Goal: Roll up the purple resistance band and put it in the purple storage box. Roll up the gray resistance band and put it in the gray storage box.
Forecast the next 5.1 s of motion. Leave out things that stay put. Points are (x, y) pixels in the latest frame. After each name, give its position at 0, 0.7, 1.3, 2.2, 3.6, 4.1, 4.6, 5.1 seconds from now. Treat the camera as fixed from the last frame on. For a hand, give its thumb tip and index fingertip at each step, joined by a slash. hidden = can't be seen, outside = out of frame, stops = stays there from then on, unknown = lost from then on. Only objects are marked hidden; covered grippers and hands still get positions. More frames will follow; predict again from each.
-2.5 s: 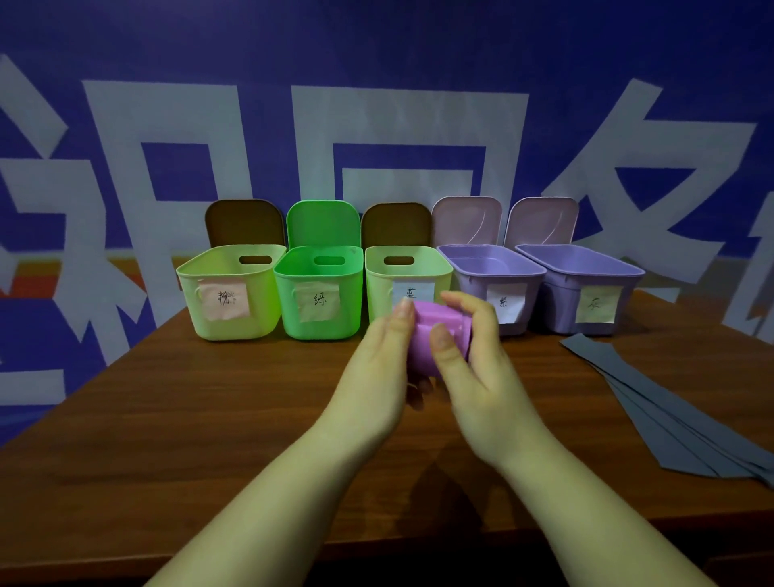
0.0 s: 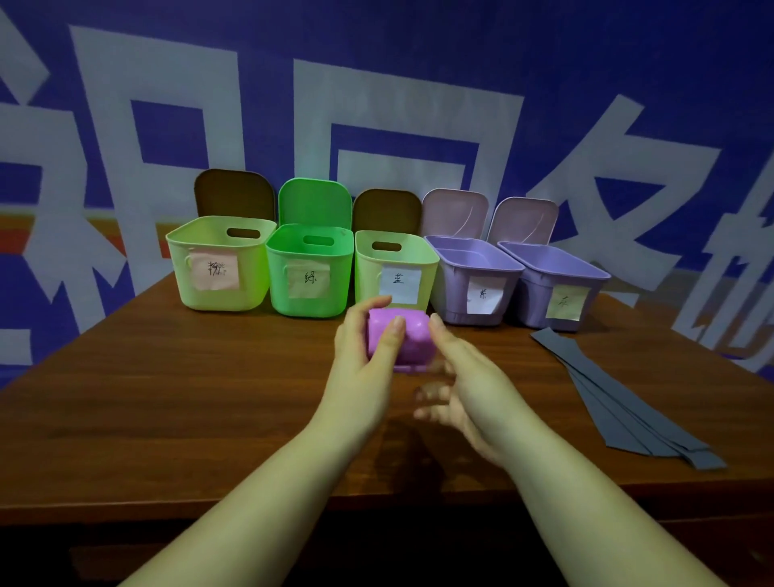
purple resistance band roll: (404, 339) (411, 296) (430, 215) (464, 224) hidden (470, 276) stops
left hand: (407, 319)/(401, 296) (418, 311)/(394, 291) (436, 235)/(424, 192) (469, 232)/(466, 216) unknown
right hand: (424, 333)/(414, 337) (412, 304)/(411, 285) (426, 222)/(426, 200) (494, 238)/(484, 225) (494, 256)/(481, 246) (495, 255)/(482, 246) (487, 239)/(487, 222) (528, 249)/(522, 226)

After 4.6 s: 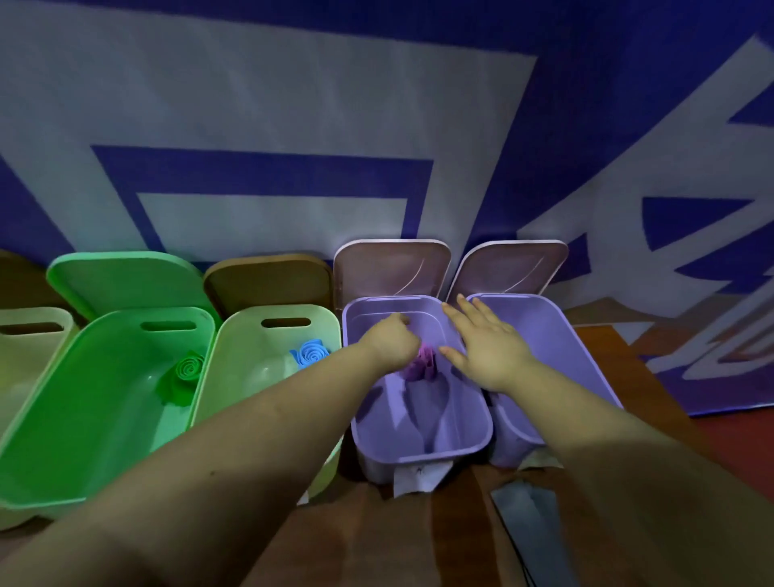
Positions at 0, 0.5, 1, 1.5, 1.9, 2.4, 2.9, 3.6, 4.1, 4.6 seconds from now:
gray resistance bands: (536, 545) (536, 545) (536, 545) outside outside outside outside outside outside outside
left hand: (411, 336)/(406, 316) (468, 479)/(469, 401) (529, 568)/(527, 518) (526, 547)/(516, 496) outside outside unknown
right hand: (440, 343)/(445, 295) (492, 480)/(491, 401) (547, 552)/(568, 504) (544, 551)/(551, 531) outside unknown

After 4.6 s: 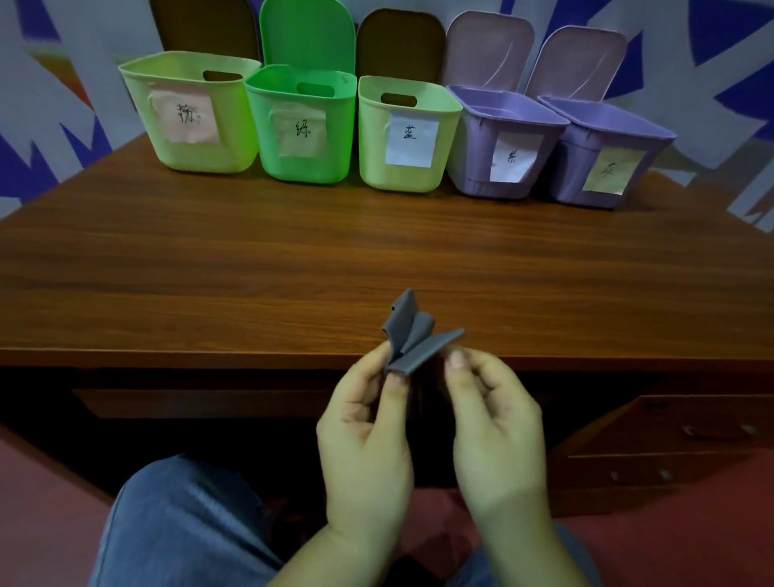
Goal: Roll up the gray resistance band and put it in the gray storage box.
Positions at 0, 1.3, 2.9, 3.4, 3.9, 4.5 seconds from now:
gray resistance bands: (423, 375) (398, 411) (417, 425) (419, 435) (422, 444) (415, 432)
left hand: (404, 368)/(404, 339) (407, 381)/(403, 348) (398, 378)/(409, 375) unknown
right hand: (439, 341)/(426, 350) (413, 373)/(397, 351) (465, 354)/(445, 357) unknown

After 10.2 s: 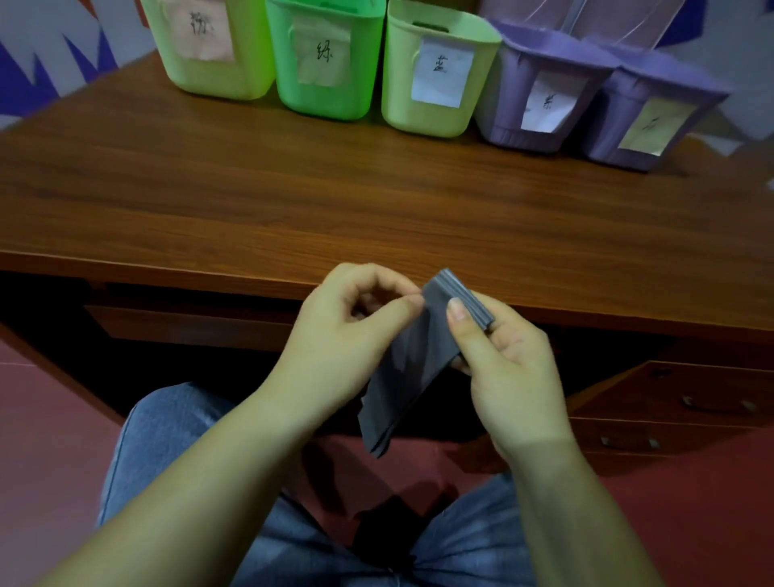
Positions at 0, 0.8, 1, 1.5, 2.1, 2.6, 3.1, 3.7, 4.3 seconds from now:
gray resistance bands: (415, 357) (469, 246) (481, 240) (474, 218) (453, 223) (466, 231) (447, 237) (444, 202) (498, 150)
left hand: (426, 299)/(429, 291) (513, 205)/(572, 165) (541, 170)/(591, 163) (479, 273)/(523, 250) (470, 222)/(500, 239) (476, 256)/(482, 258) (444, 259)/(432, 244) (452, 238)/(483, 252) (511, 237)/(531, 225)
right hand: (440, 296)/(424, 288) (502, 83)/(480, 89) (528, 35)/(502, 39) (517, 14)/(507, 13) outside (526, 23)/(514, 24) (499, 56)/(492, 49) (477, 16)/(469, 14) outside

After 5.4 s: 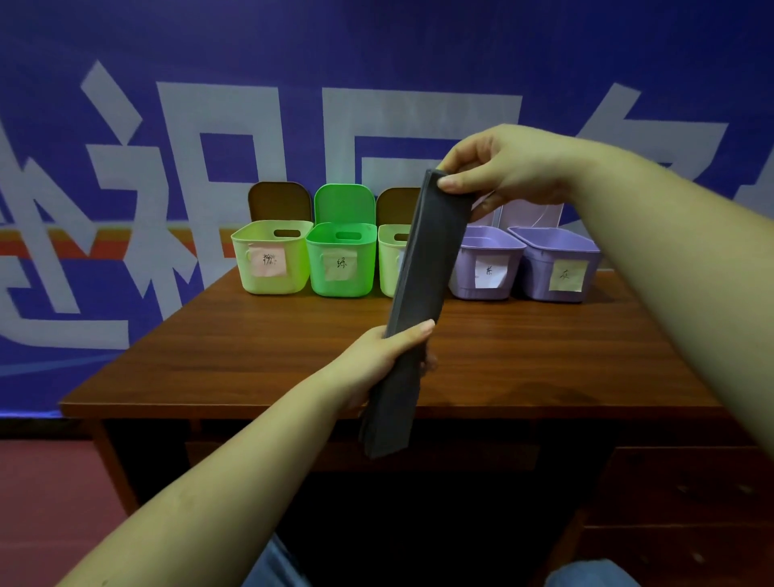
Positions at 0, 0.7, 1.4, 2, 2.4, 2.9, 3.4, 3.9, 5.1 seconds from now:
gray resistance bands: (415, 312) (426, 333) (423, 347) (412, 367) (410, 390) (412, 395) (411, 382) (413, 378) (412, 374)
left hand: (437, 326)/(434, 350) (447, 360)/(447, 369) (440, 387)/(422, 366) (428, 380)/(401, 332) (419, 358)/(412, 360) (410, 316)/(407, 314) (404, 312)/(402, 310) (403, 306)/(401, 305) (406, 314)/(399, 308)
right hand: (441, 184)/(431, 184) (442, 207)/(434, 209) (432, 254)/(427, 253) (415, 286)/(418, 283) (405, 320)/(405, 319) (405, 318)/(403, 312) (403, 318)/(410, 301) (414, 310)/(416, 307) (409, 315)/(411, 306)

